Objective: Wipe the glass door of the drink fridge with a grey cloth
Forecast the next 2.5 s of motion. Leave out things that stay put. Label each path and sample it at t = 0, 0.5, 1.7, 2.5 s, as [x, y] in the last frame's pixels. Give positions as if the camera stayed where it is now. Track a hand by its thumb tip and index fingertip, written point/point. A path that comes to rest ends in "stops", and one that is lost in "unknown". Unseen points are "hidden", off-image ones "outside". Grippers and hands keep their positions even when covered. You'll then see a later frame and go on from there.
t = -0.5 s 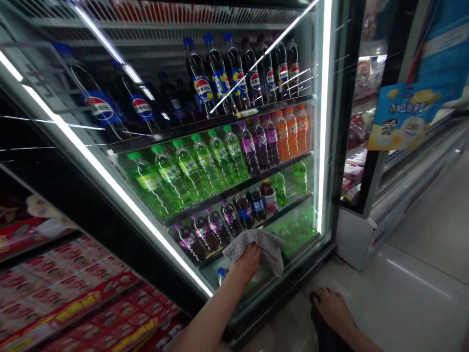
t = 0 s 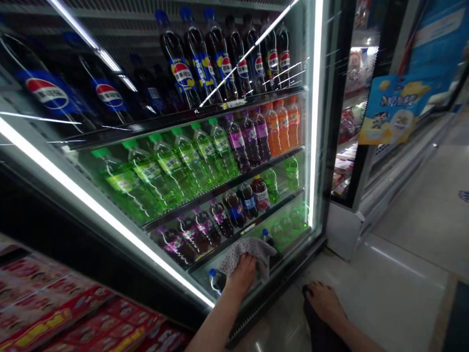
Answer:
grey cloth: [248, 255] [252, 244] [174, 286] [201, 311]
left hand: [251, 264]/[255, 259] [252, 255]/[256, 248] [176, 284]/[171, 282] [205, 316]/[206, 319]

